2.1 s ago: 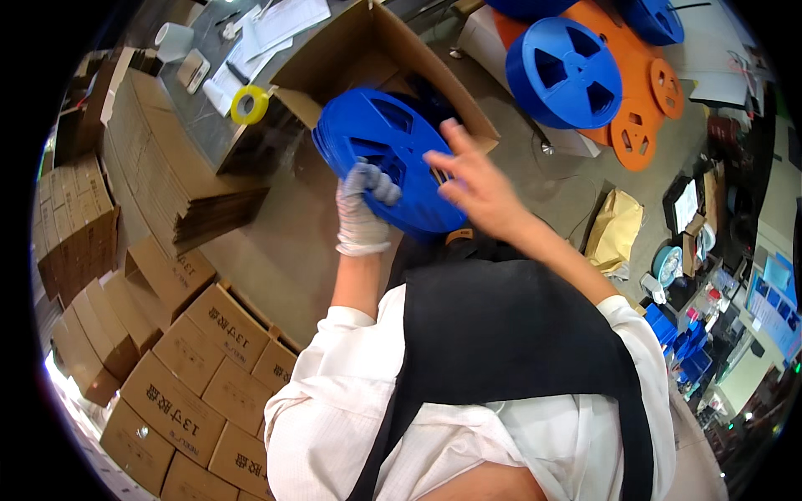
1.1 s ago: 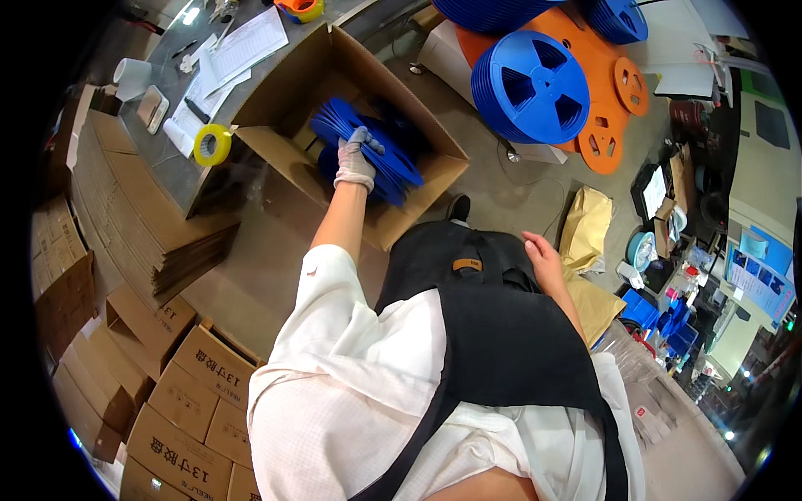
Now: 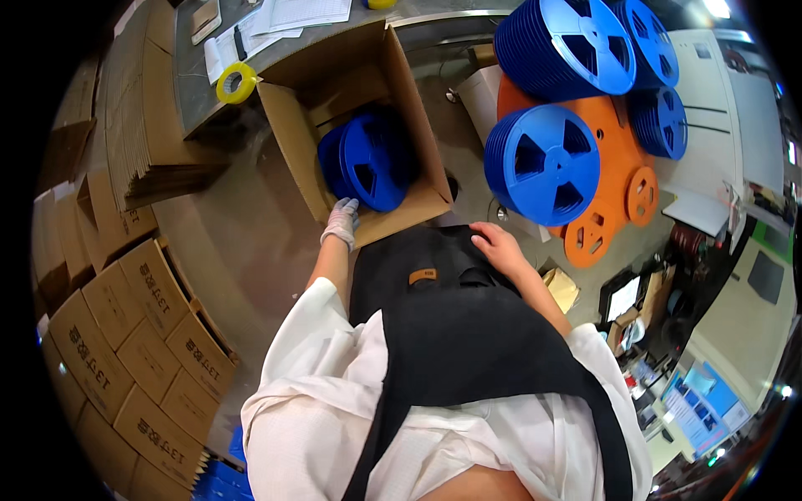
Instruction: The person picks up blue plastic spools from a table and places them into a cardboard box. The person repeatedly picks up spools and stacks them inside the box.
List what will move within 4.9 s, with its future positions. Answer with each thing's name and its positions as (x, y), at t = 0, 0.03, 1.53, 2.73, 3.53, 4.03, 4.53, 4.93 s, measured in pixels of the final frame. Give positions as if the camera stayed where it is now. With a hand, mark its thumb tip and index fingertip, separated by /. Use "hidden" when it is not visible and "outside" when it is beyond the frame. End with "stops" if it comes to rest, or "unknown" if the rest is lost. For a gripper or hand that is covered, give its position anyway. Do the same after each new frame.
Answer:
row of blue spools: (396, 140) (396, 140) (396, 140) (396, 140) (382, 148) (391, 134) (385, 142) (389, 146)
tall stack of blue spools: (544, 165) (544, 165) (547, 166) (483, 165) (492, 234) stops
left hand: (357, 200)/(348, 198) (361, 198)/(349, 197) (386, 248)/(371, 241) (324, 191)/(322, 177) (361, 178)/(343, 194) (400, 163)/(380, 156) (384, 164)/(358, 164) (384, 153)/(365, 156)
right hand: (477, 238)/(476, 227) (482, 237)/(480, 226) (491, 132)/(494, 144) (622, 233)/(593, 221) (554, 247)/(536, 255) (551, 258)/(533, 264) stops

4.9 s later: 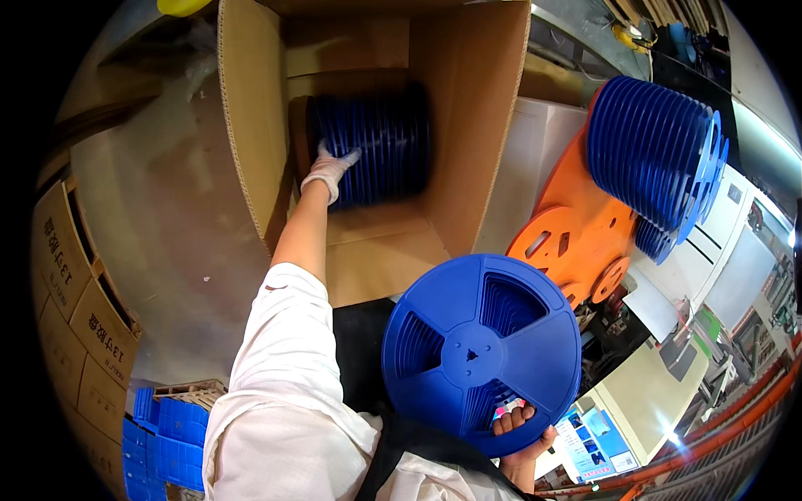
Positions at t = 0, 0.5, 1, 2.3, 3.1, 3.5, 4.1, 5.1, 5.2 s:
row of blue spools: (370, 147) (373, 145) (371, 146) outside stops
tall stack of blue spools: (481, 353) (478, 354) (477, 356) (586, 405) (576, 416) (574, 414) (574, 429) (575, 440) (578, 431)
blue plastic spool: hidden hidden hidden hidden (260, 353) (256, 308) hidden hidden hidden
blue plastic spool: hidden hidden hidden hidden hidden hidden hidden (489, 403) (457, 426)
left hand: (357, 151)/(328, 140) (375, 186)/(338, 160) (362, 189)/(327, 163) (425, 392)/(478, 384) (264, 451)/(252, 416) (275, 408)/(264, 381) (356, 285)/(310, 222) (364, 458)/(368, 462) (340, 480)/(329, 465)
right hand: (552, 426)/(526, 415) (544, 424)/(519, 413) (543, 421)/(518, 408) (666, 420)/(644, 425) (642, 433)/(629, 421) (635, 436)/(624, 423) (627, 456)/(615, 447) (636, 447)/(626, 441) (627, 441)/(619, 437)

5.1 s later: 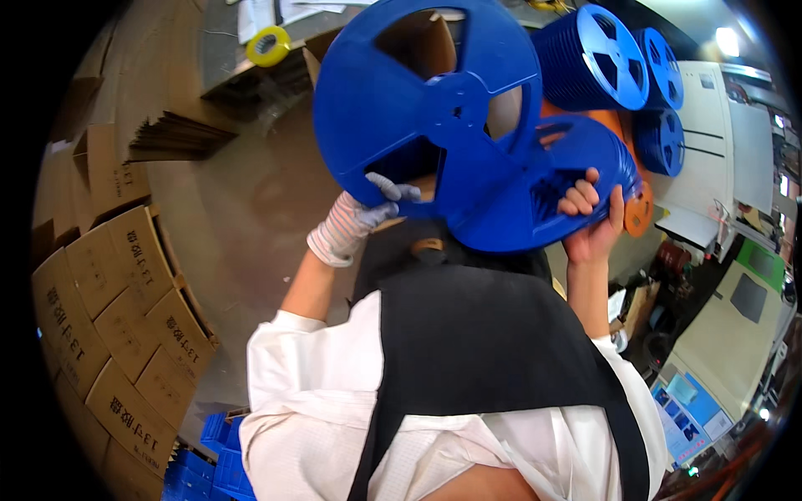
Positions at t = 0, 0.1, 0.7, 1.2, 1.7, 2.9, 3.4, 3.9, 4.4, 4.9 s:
tall stack of blue spools: (549, 185) (553, 186) (533, 173) (533, 174) (543, 153) (545, 169) (524, 169) (533, 150) (560, 185) (563, 168)
blue plastic spool: (429, 106) (414, 107) (372, 114) (346, 129) hidden hidden hidden hidden hidden hidden
blue plastic spool: hidden hidden hidden hidden hidden (409, 114) (335, 128) hidden hidden hidden
blue plastic spool: hidden hidden hidden hidden hidden hidden hidden hidden (510, 144) (436, 112)
left hand: (395, 211)/(394, 195) (376, 211)/(370, 194) (351, 207)/(343, 189) (369, 171)/(340, 156) (433, 181)/(457, 164) (383, 211)/(380, 192) (365, 182)/(354, 170) (429, 188)/(453, 169) (419, 193)/(429, 180) (389, 203)/(386, 181)
right hand: (621, 188)/(593, 172) (615, 194)/(594, 182) (610, 185)/(589, 174) (610, 188)/(589, 176) (664, 219)/(640, 217) (586, 162)/(567, 160) (582, 168)/(564, 166) (642, 187)/(617, 187) (630, 151)/(591, 131) (596, 165)/(574, 157)

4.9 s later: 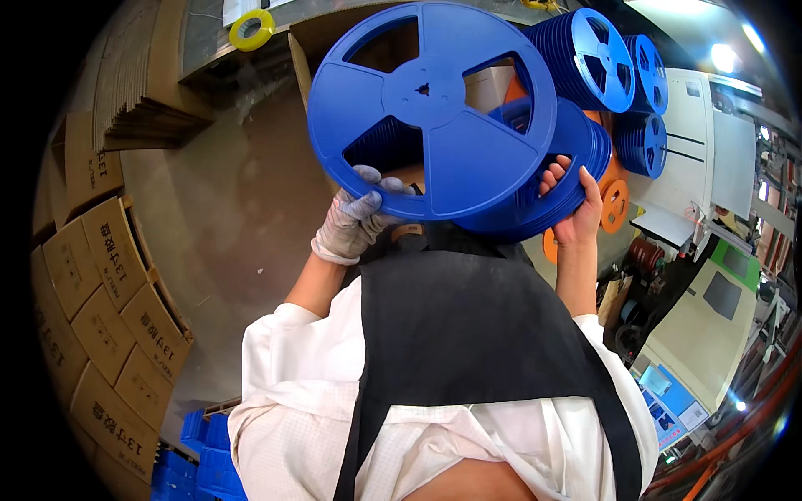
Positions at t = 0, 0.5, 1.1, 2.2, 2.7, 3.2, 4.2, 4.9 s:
tall stack of blue spools: (551, 169) (527, 167) (525, 159) (549, 180) (529, 169) (517, 168) (532, 179) (554, 150)
blue plastic spool: (431, 106) (395, 102) hidden hidden hidden hidden hidden hidden
blue plastic spool: hidden hidden hidden (420, 115) (406, 103) (340, 129) (324, 128) hidden
left hand: (377, 197)/(375, 174) (371, 184)/(365, 162) (361, 167)/(338, 136) (376, 198)/(378, 178) (359, 192)/(359, 171) (345, 190)/(342, 168) (354, 178)/(347, 164) (349, 181)/(333, 157)
right hand: (584, 168)/(563, 159) (576, 164)/(556, 161) (599, 174)/(569, 167) (587, 161)/(561, 156) (566, 174)/(547, 171) (569, 181)/(546, 177) (580, 196)/(560, 191) (632, 204)/(613, 187)

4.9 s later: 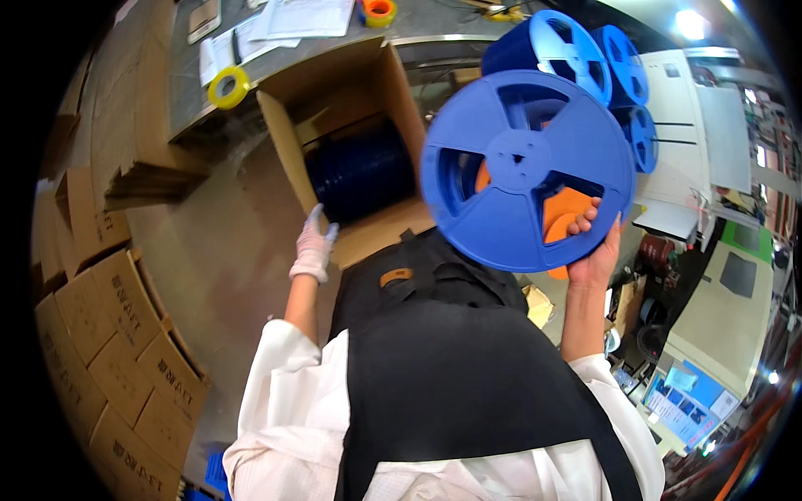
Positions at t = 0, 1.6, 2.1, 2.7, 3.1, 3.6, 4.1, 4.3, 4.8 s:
tall stack of blue spools: (526, 170) (526, 152) (532, 145) (521, 152) (471, 143) (539, 149) (537, 162) (539, 163) (517, 151)
small bunch of blue spools: hidden (269, 192) (263, 185) (236, 199) (264, 190) (287, 189) (274, 198) (252, 194) (262, 200)
left hand: (335, 227)/(318, 204) (252, 223)/(303, 174) (244, 231)/(288, 183) (212, 245)/(236, 192) (355, 154)/(350, 126) (279, 224)/(337, 181) (262, 253)/(307, 210) (232, 258)/(261, 206) (280, 216)/(309, 162)
right hand: (618, 213)/(595, 199) (631, 209)/(601, 184) (641, 226)/(620, 202) (632, 229)/(610, 203) (593, 205)/(538, 166) (620, 199)/(588, 171) (636, 243)/(610, 214) (637, 251)/(615, 227) (622, 220)/(584, 193)

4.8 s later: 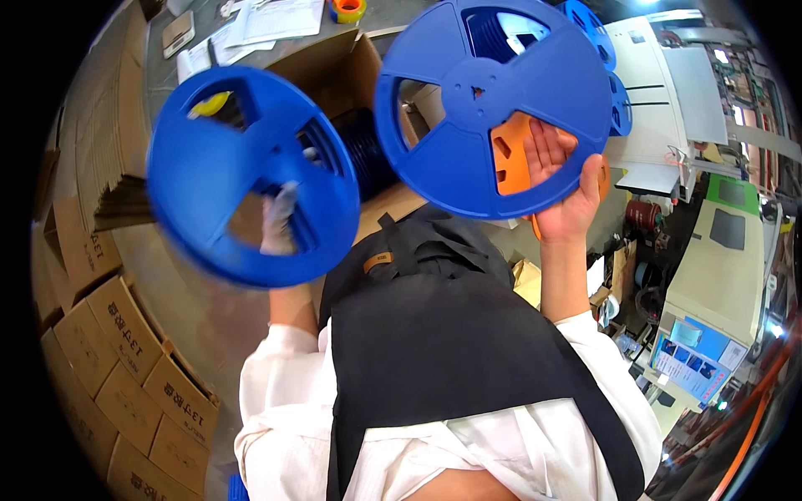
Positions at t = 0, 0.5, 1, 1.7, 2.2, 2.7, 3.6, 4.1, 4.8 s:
row of blue spools: (363, 150) (363, 150) (363, 150) (363, 150) (329, 127) (324, 150) (331, 138) (329, 138) (333, 115)
small bunch of blue spools: (254, 175) (320, 128) (342, 121) (281, 241) (307, 253) (355, 141) (367, 123) (356, 122) (366, 121)
blue plastic spool: hidden hidden hidden hidden hidden hidden (380, 127) (382, 88) (397, 84)
left hand: (274, 186)/(297, 138) (325, 195)/(346, 161) (330, 184)/(347, 157) (313, 262)/(310, 252) (347, 257)/(340, 258) (372, 159)/(363, 156) (330, 197)/(323, 193) (358, 193)/(335, 184) (384, 150)/(370, 134)
right hand: (601, 155)/(561, 135) (323, 264)/(320, 239) (277, 266)/(258, 236) (386, 156)/(389, 156) (360, 170)/(370, 145) (368, 207)/(364, 189) (390, 140)/(388, 134) (403, 113)/(401, 107) (412, 118)/(410, 112)

